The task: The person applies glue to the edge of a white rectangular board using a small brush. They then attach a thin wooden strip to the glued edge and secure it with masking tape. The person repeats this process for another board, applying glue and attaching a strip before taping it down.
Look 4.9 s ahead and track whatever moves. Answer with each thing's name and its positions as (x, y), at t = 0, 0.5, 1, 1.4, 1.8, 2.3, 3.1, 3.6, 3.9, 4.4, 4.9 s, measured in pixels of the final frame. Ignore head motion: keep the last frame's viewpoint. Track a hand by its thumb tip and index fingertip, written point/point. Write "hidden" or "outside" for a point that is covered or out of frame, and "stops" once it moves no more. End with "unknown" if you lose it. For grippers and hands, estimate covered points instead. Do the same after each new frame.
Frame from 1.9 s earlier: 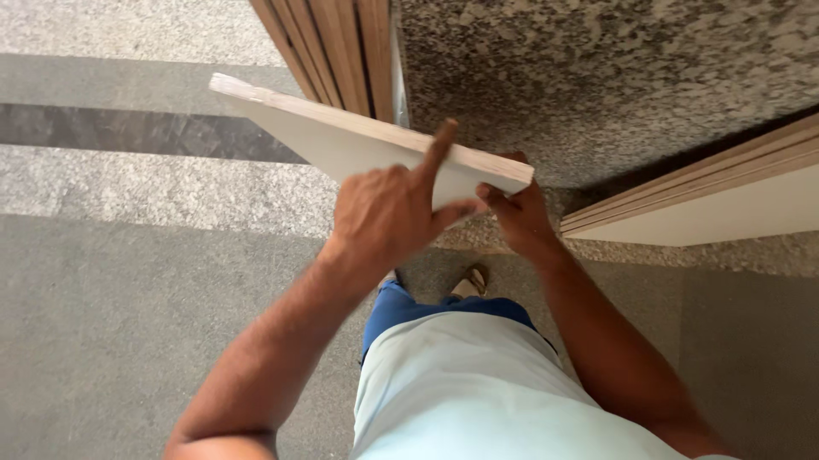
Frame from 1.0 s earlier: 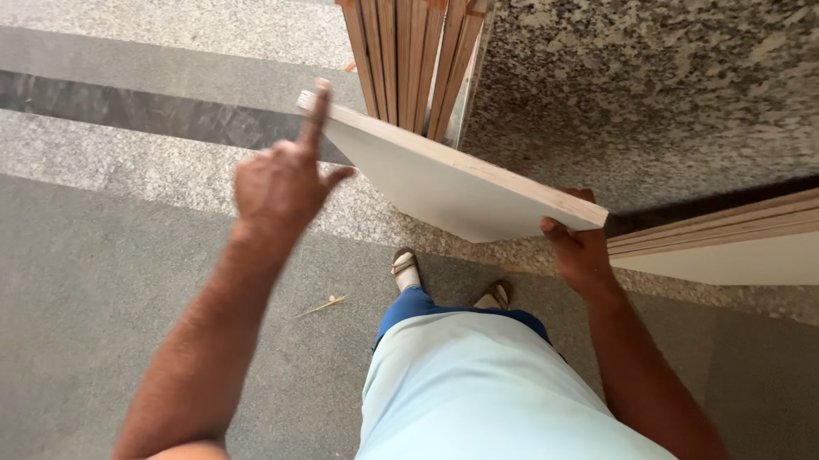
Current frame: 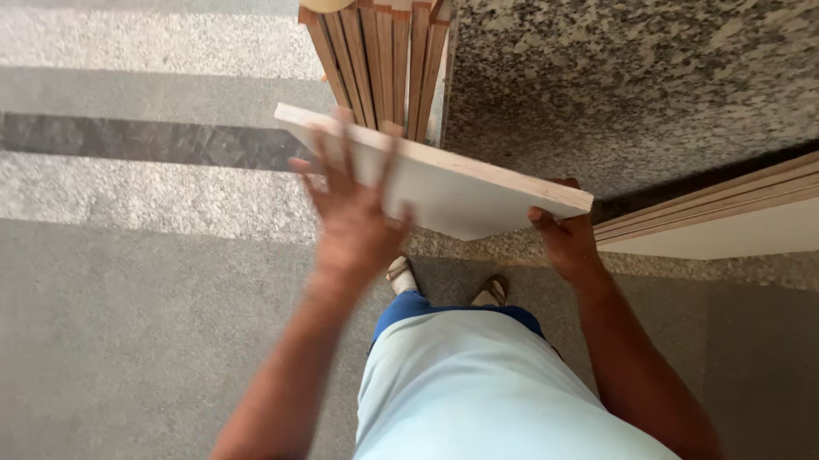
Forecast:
white rectangular board: (438, 187) (453, 189) (445, 188) (435, 188) (425, 179) (456, 194) (438, 195) (434, 198) (434, 200) (424, 180) (427, 192)
thin orange wooden strip: hidden hidden hidden hidden hidden hidden hidden hidden hidden (414, 255) (415, 172)
left hand: (408, 203)/(391, 121) (493, 210)/(450, 136) (477, 207)/(431, 148) (447, 208)/(404, 158) (488, 231)/(460, 174) (450, 182)/(423, 123) outside (444, 22)/outside outside (263, 228)/(256, 193) (264, 115)/(251, 85)
right hand: (523, 196)/(529, 184) (526, 195)/(531, 181) (521, 195)/(530, 182) (521, 200)/(529, 185) (525, 203)/(530, 187) (524, 200)/(530, 185) (518, 195)/(520, 180) (520, 194)/(524, 183) (562, 211)/(548, 179) (657, 187)/(558, 151) (625, 198)/(597, 183)

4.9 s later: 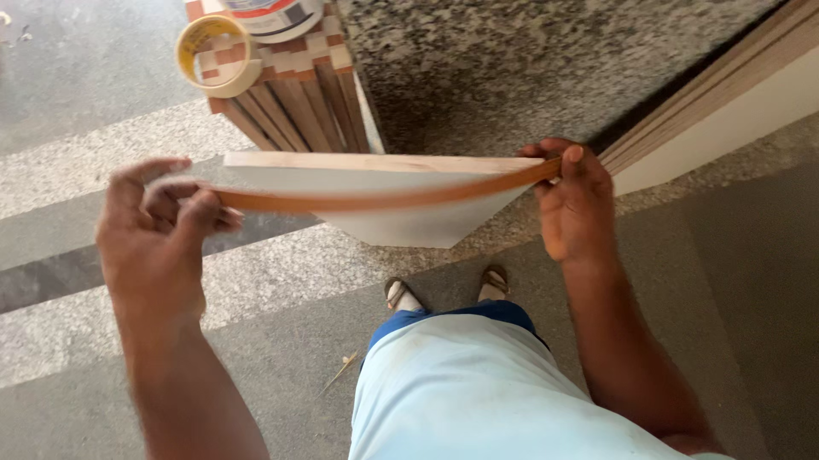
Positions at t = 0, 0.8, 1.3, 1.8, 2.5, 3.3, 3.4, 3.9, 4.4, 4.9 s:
white rectangular board: (397, 215) (352, 204) (349, 205) (349, 211) (343, 219) (372, 251) (370, 251) (395, 262) (333, 274) (349, 276)
thin orange wooden strip: (377, 202) (371, 165) (369, 171) (359, 180) (370, 190) (387, 217) (393, 219) (390, 230) (350, 241) (360, 243)
left hand: (213, 201)/(191, 177) (206, 139)/(195, 120) (213, 140)/(207, 121) (212, 155)/(213, 123) (225, 186)/(230, 146) (512, 295)/(514, 227) (476, 290)/(464, 221) (394, 289)/(345, 222) (297, 275)/(234, 214) (281, 274)/(210, 219)
right hand: (577, 156)/(547, 150) (523, 158)/(521, 157) (524, 168)/(519, 170) (515, 183)/(524, 168) (507, 214)/(513, 194) (522, 236)/(528, 207) (520, 248)/(527, 219) (510, 250)/(516, 226) (452, 283)/(460, 210) (421, 312)/(454, 230)

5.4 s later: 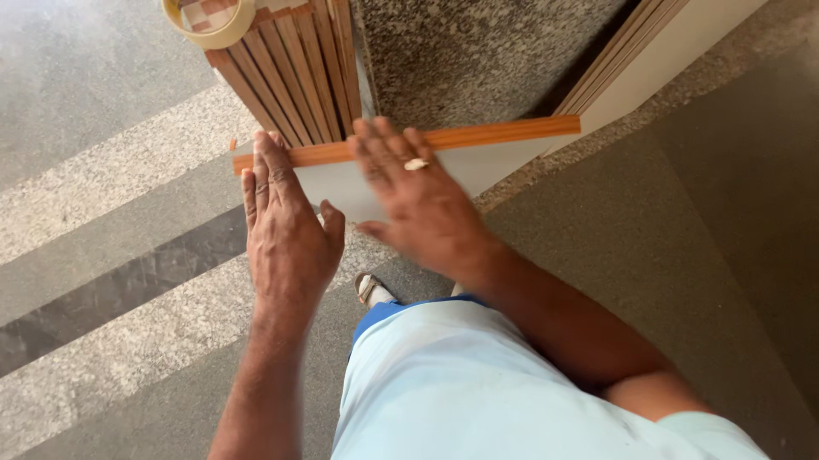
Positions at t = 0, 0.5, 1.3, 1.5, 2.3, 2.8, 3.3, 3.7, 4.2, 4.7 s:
white rectangular board: (358, 185) (425, 174) (400, 181) (397, 179) (395, 179) (395, 178) (417, 178) (364, 187) (405, 178) (405, 177)
thin orange wooden strip: (429, 141) (411, 146) (413, 140) (412, 139) (410, 137) (417, 139) (415, 141) (428, 140) (409, 144) (407, 142)
left hand: (320, 202)/(257, 139) (429, 201)/(418, 129) (328, 206)/(298, 151) (309, 201)/(258, 144) (300, 195)/(256, 137) (291, 205)/(263, 147) (385, 211)/(383, 143) (310, 209)/(286, 149) (310, 210)/(272, 145) (321, 216)/(276, 150)
right hand: (362, 231)/(365, 137) (443, 199)/(455, 112) (433, 209)/(449, 110) (432, 209)/(450, 110) (429, 210)/(449, 106) (433, 211)/(450, 111) (430, 212)/(451, 117) (360, 233)/(369, 135) (499, 177)/(524, 114) (456, 181)/(470, 126)

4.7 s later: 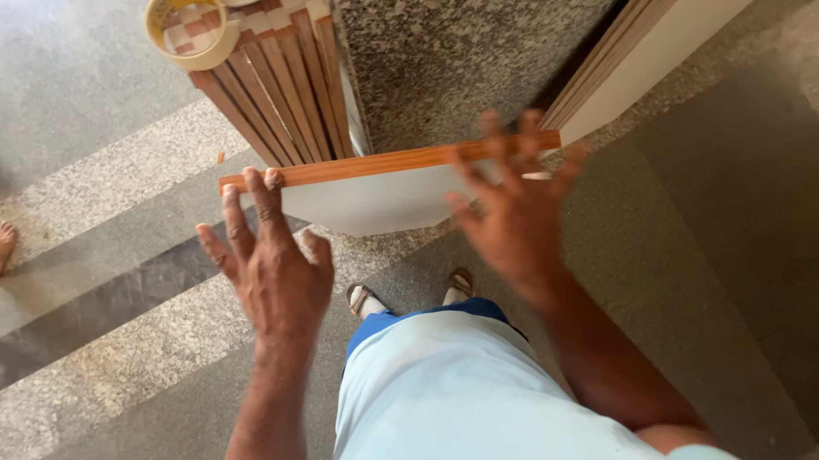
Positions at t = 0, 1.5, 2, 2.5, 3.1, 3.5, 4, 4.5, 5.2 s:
white rectangular board: (390, 195) (373, 210) (353, 226) (353, 226) (353, 226) (353, 226) (349, 233) (356, 236) (365, 217)
thin orange wooden strip: (392, 162) (395, 173) (422, 180) (422, 180) (422, 180) (422, 180) (389, 169) (392, 162) (372, 187)
roll of masking tape: (191, 29) (195, 39) (240, 193) (263, 270) (244, 262) (259, 233) (260, 226) (299, 242) (285, 238)
left hand: (308, 236)/(261, 174) (234, 75)/outside (256, 229)/(239, 217) (262, 264)/(264, 256) (229, 260)/(240, 253) (245, 225)/(271, 249) (241, 214)/(272, 236) (267, 212)/(292, 231) (288, 238)/(297, 247)
right hand: (440, 199)/(453, 146) (400, 206)/(396, 130) (268, 208)/(253, 147) (237, 170)/(248, 172) (183, 184)/(204, 171) (194, 215)/(215, 215) (220, 218)/(244, 191) (241, 208)/(255, 177) (243, 180)/(273, 178)

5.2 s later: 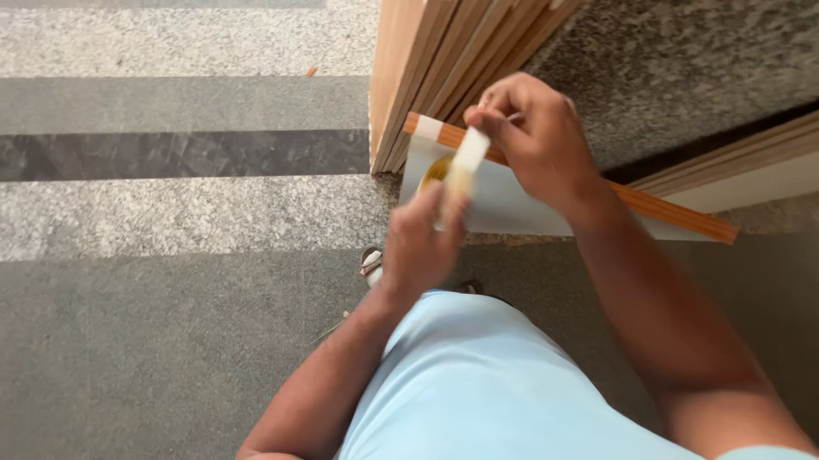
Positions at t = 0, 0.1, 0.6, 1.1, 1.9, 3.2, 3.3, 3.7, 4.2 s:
white rectangular board: (518, 204) (518, 204) (518, 204) (518, 204) (522, 203) (544, 211) (544, 211) (536, 216) (527, 212)
thin orange wooden strip: (612, 193) (612, 193) (612, 193) (612, 193) (580, 187) (569, 182) (569, 182) (561, 179) (568, 175)
roll of masking tape: (444, 189) (443, 195) (452, 195) (455, 196) (479, 248) (501, 208) stops
left hand: (463, 192)/(457, 203) (457, 187)/(458, 206) (459, 180)/(466, 203) (459, 167)/(461, 201) (474, 210)/(488, 213) (506, 183)/(506, 215) (505, 180)/(504, 212) (505, 180)/(505, 212) (498, 179)/(506, 202)
right hand: (464, 121)/(479, 131) (463, 104)/(480, 116) (451, 113)/(466, 121) (452, 112)/(455, 113) (451, 169)/(484, 139) (496, 148)/(496, 159) (490, 151)/(485, 159) (505, 180)/(526, 163) (498, 180)/(537, 158)

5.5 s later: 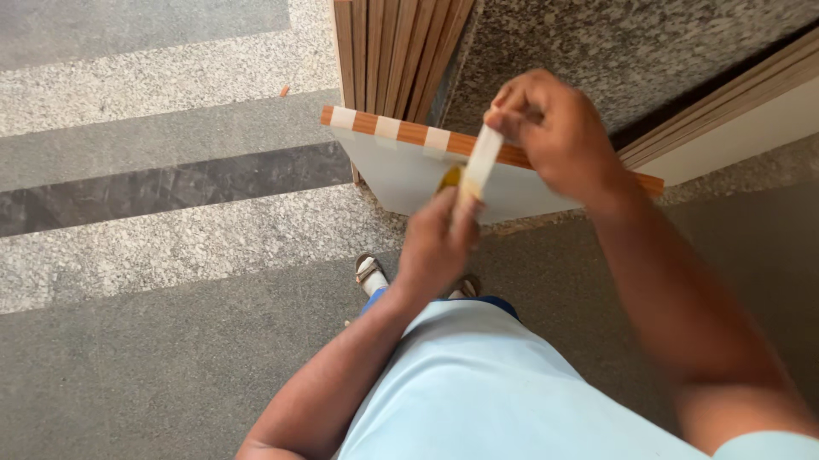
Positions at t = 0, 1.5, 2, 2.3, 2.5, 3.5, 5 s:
thin orange wooden strip: (505, 152) (486, 154) (486, 150) (497, 152) stops
roll of masking tape: (461, 194) (472, 203) (496, 271) (505, 203) (515, 201) (526, 207) (520, 208)
left hand: (473, 200)/(474, 209) (472, 174)/(481, 201) (509, 230)/(515, 249) (514, 222)/(533, 220) (529, 213)/(545, 221) (559, 239)/(541, 242) (519, 187)/(527, 218)
right hand: (481, 125)/(492, 132) (468, 180)/(496, 153) (469, 180)/(495, 139) (514, 204)/(535, 176) (518, 195)/(533, 171) (551, 186)/(544, 180) (510, 150)/(504, 167)

